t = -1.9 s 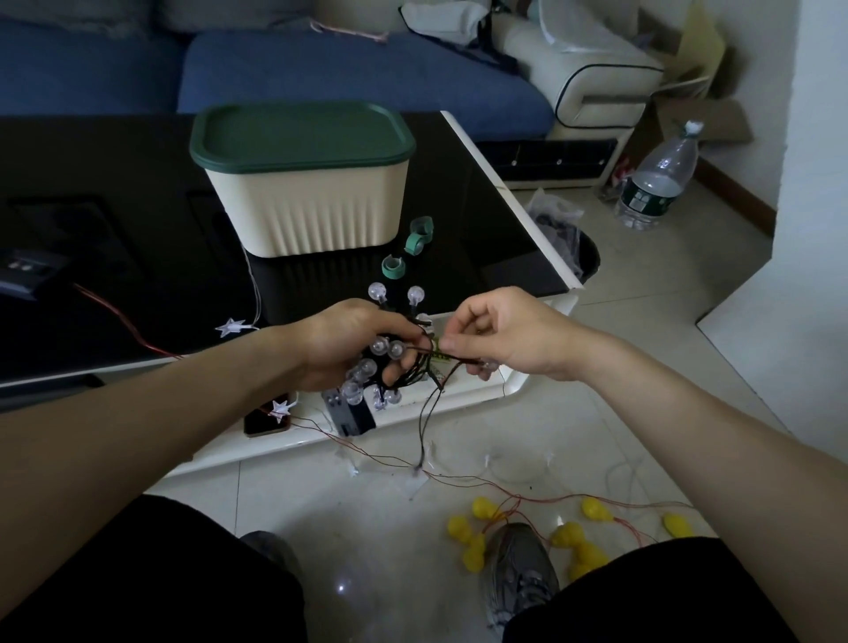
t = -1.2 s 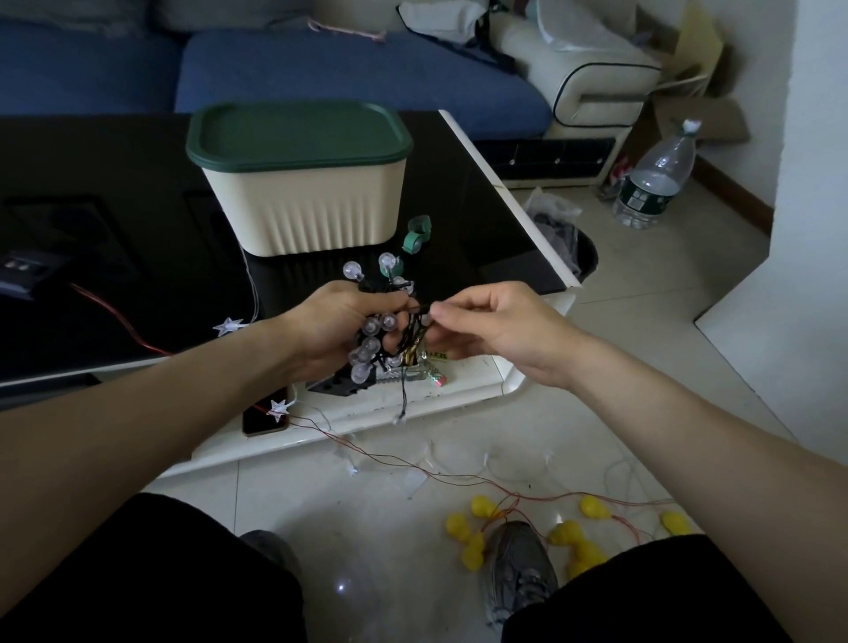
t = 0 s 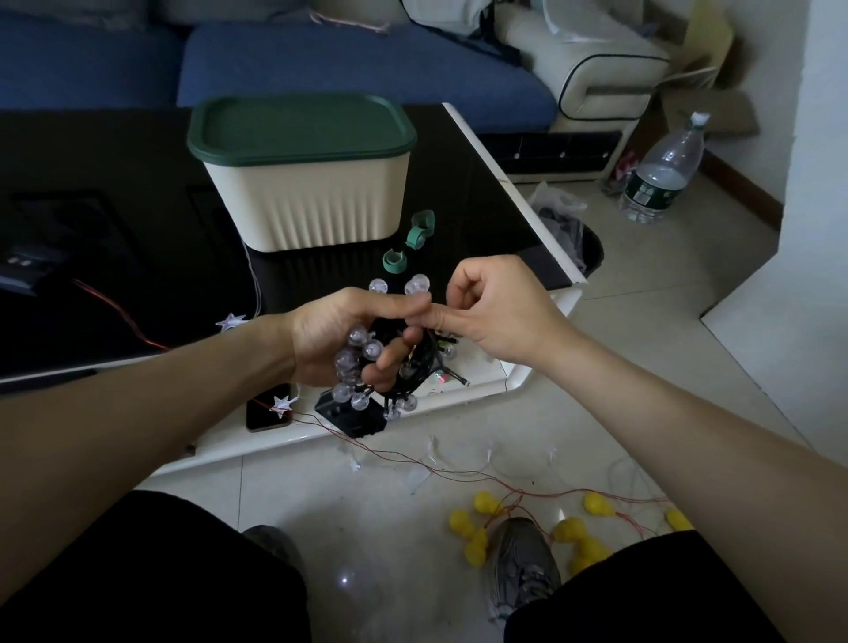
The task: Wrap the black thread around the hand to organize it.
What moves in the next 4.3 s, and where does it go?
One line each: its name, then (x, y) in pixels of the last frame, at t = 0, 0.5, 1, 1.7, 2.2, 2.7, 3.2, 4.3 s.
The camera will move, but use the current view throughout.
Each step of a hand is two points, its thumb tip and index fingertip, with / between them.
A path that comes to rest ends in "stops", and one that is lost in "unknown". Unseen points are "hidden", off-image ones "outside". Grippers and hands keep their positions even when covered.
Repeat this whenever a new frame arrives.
black string lights with clear bulbs: (382, 347) (347, 299) (393, 343) (386, 347) (385, 355) (354, 398) (312, 375) (271, 305)
green velcro strap: (395, 261) (395, 261) (395, 261) (395, 261) (395, 261) (395, 261) (395, 261) (369, 278)
left hand: (432, 304)/(412, 346) (354, 238)/(356, 277) (434, 315)/(451, 342) (420, 339)/(425, 357) (418, 349)/(422, 358) (371, 419)/(361, 426) (334, 389)/(318, 410) (264, 265)/(270, 286)
right hand: (407, 317)/(452, 313) (448, 325)/(446, 332) (411, 338)/(407, 332) (417, 336)/(409, 331) (402, 310)/(427, 307) (382, 425)/(339, 313) (329, 412)/(314, 373) (366, 289)/(374, 292)

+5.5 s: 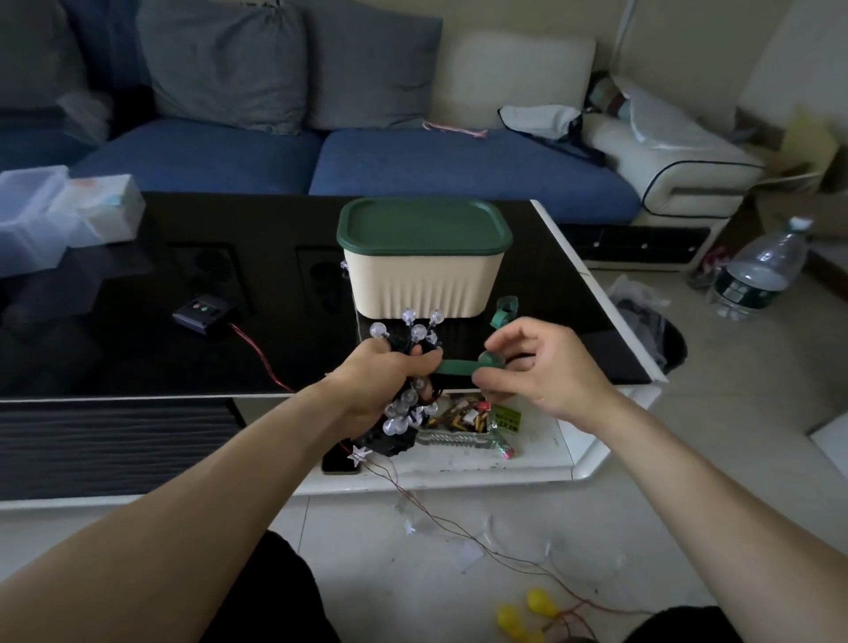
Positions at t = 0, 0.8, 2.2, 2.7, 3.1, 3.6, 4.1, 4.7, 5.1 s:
black string lights with clear bulbs: (409, 374) (421, 366) (437, 362) (450, 375) (454, 380) (452, 395) (446, 394) (445, 385) (443, 376)
left hand: (440, 358)/(428, 370) (445, 355)/(446, 363) (437, 373)/(457, 365) (439, 405)/(447, 385) (450, 391)/(465, 387) (443, 352)/(465, 372) (452, 343)/(423, 381) (450, 337)/(432, 365) (439, 299)/(408, 350)
right hand: (472, 380)/(484, 354) (450, 362)/(447, 351) (445, 354)/(450, 359) (418, 372)/(425, 375) (427, 355)/(441, 382) (428, 368)/(438, 389) (435, 372)/(432, 371) (432, 364)/(434, 372) (429, 355)/(426, 363)

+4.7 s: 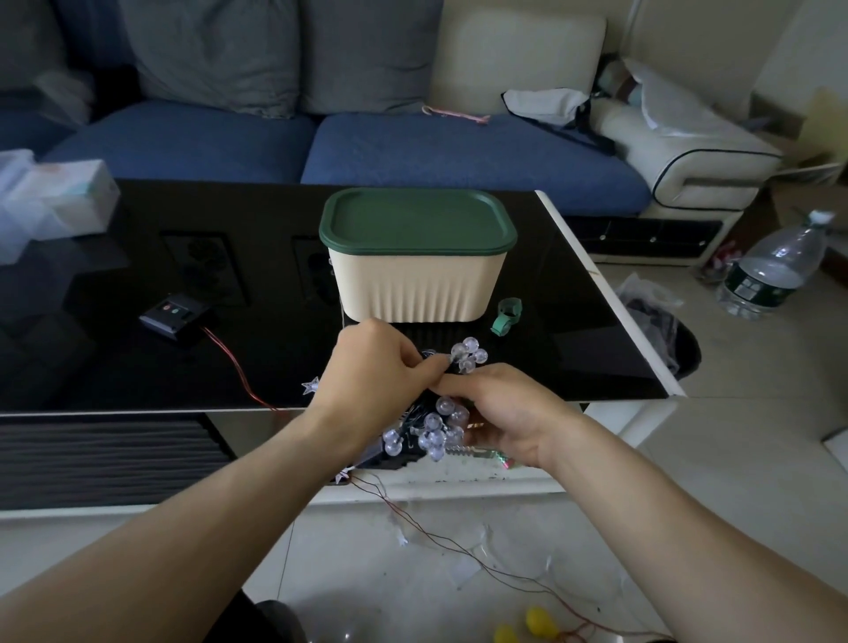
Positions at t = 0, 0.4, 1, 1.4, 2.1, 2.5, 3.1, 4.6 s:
black string lights with clear bulbs: (437, 408) (435, 399) (451, 387) (447, 391) (459, 392) (450, 382) (456, 371) (442, 377)
green velcro strap: hidden hidden (476, 384) (458, 376) (447, 372) (478, 367) (485, 375) (437, 362)
left hand: (444, 352)/(423, 385) (431, 310)/(395, 369) (453, 353)/(454, 370) (455, 375)/(436, 394) (454, 383)/(457, 397) (440, 369)/(462, 388) (457, 360)/(471, 367) (429, 369)/(433, 360)
right hand: (424, 383)/(425, 393) (420, 373)/(416, 382) (435, 352)/(424, 362) (432, 356)/(418, 370) (454, 393)/(453, 390) (441, 377)/(462, 372) (448, 347)/(456, 368) (452, 358)/(442, 386)

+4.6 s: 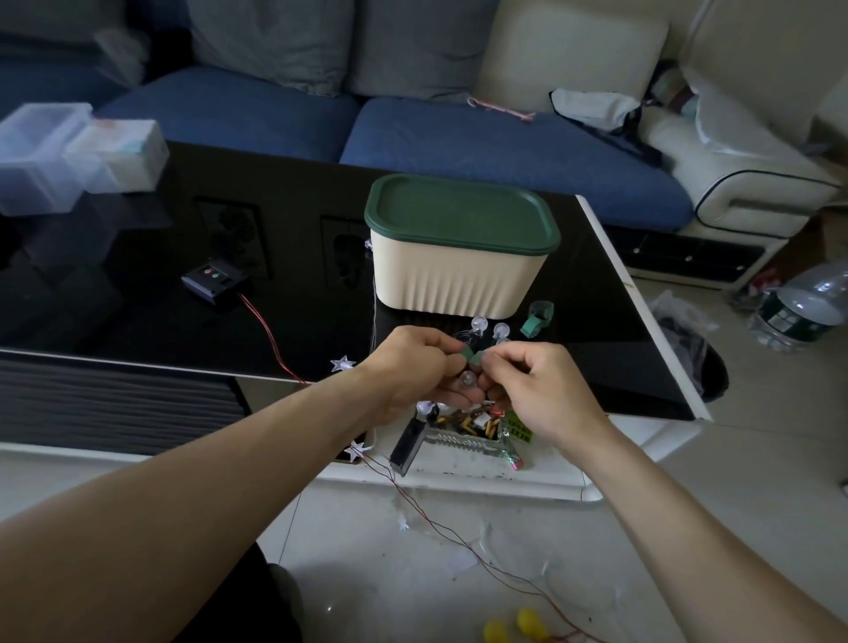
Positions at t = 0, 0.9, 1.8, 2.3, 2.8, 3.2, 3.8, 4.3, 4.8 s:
black string lights with clear bulbs: (472, 371) (468, 387) (454, 375) (476, 351) (463, 340) (456, 340) (466, 333) (485, 341) (470, 346)
green velcro strap: (469, 355) (469, 379) (439, 336) (444, 323) (453, 334) (449, 337) (460, 327) (484, 333) (469, 331)
left hand: (459, 361)/(464, 353) (454, 389)/(466, 396) (456, 369)/(440, 374) (465, 332)/(459, 354) (449, 323)/(461, 346) (447, 329)/(449, 342) (452, 306)/(454, 325) (470, 330)/(482, 343) (471, 342)/(473, 359)
right hand: (485, 353)/(473, 380) (478, 374)/(467, 398) (476, 378)/(461, 363) (471, 349)/(460, 349) (466, 343)/(446, 335) (462, 345)/(444, 335) (469, 334)/(451, 324) (490, 339)/(474, 331) (479, 340)/(466, 343)

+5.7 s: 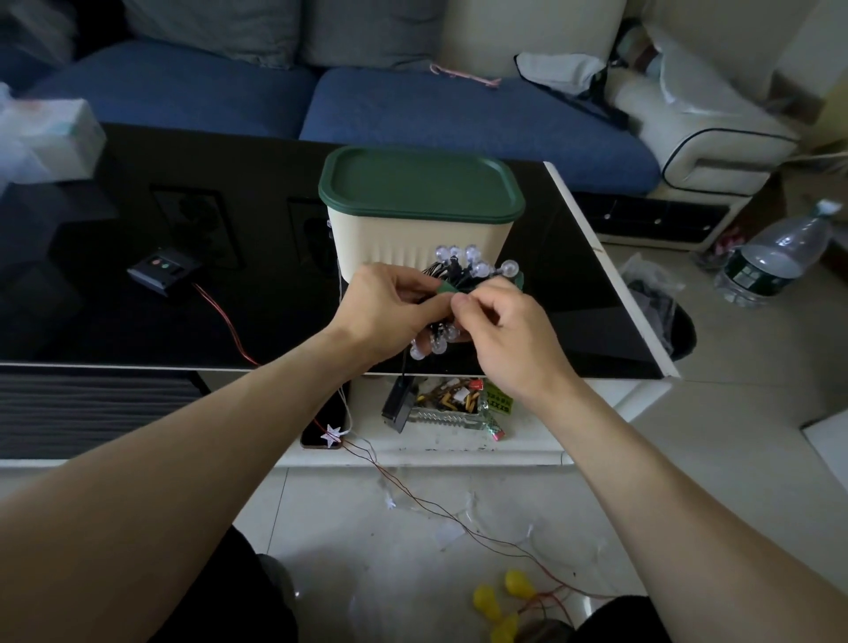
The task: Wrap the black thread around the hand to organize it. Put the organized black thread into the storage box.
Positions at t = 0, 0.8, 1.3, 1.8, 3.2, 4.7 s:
black string lights with clear bulbs: (453, 294) (460, 298) (449, 292) (430, 312) (457, 319) (484, 323)
green velcro strap: (448, 289) (451, 291) (441, 280) (416, 290) (454, 313) hidden
left hand: (454, 300)/(446, 298) (454, 295)/(456, 301) (473, 300)/(459, 295) (448, 295)/(433, 305) (446, 316)/(450, 321) (394, 234)/(423, 219)
right hand: (456, 295)/(457, 328) (467, 288)/(463, 309) (526, 285)/(460, 286) (463, 299)/(448, 294) (457, 307)/(470, 302) (496, 311)/(519, 279)

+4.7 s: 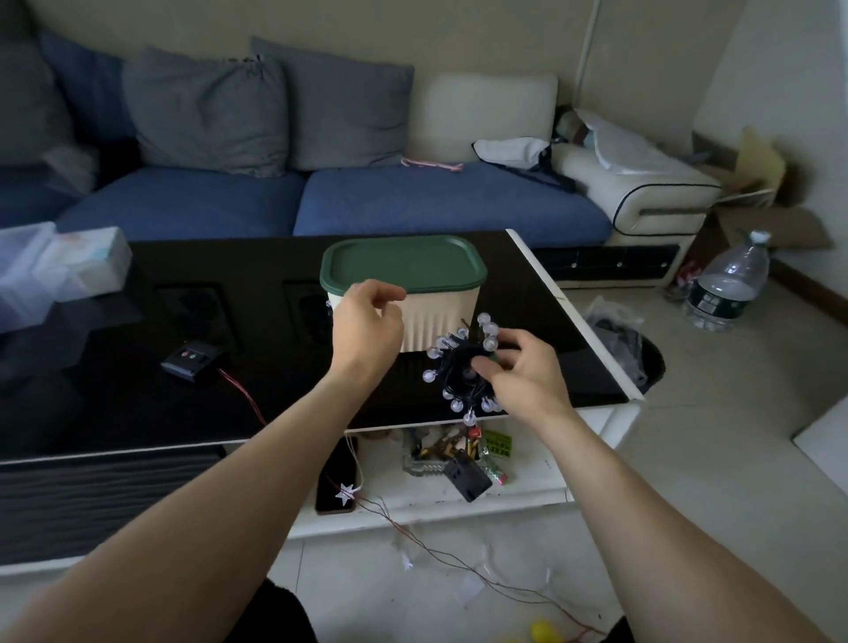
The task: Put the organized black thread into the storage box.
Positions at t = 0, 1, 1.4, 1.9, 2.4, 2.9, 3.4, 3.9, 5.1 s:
black string lights with clear bulbs: (464, 371) (499, 348) (504, 347) (485, 354) (484, 351) (477, 375) (471, 370) (471, 373) (482, 372)
green box lid: (404, 262) (416, 272) (408, 275) (411, 281) (410, 280) (399, 277) (398, 277) (376, 226) (266, 313)
left hand: (383, 310)/(404, 295) (371, 265)/(338, 257) (339, 284)/(332, 296) (327, 288)/(325, 301) (382, 301)/(325, 285) (474, 310)/(458, 290) (467, 309)/(452, 297) (410, 210)/(397, 211) (325, 314)/(319, 271)
right hand: (472, 360)/(487, 332) (507, 326)/(527, 314) (505, 327)/(515, 320) (463, 320)/(474, 307) (460, 318)/(469, 310) (449, 357)/(454, 324) (444, 327)/(454, 317) (450, 328)/(457, 317) (441, 334)/(469, 339)

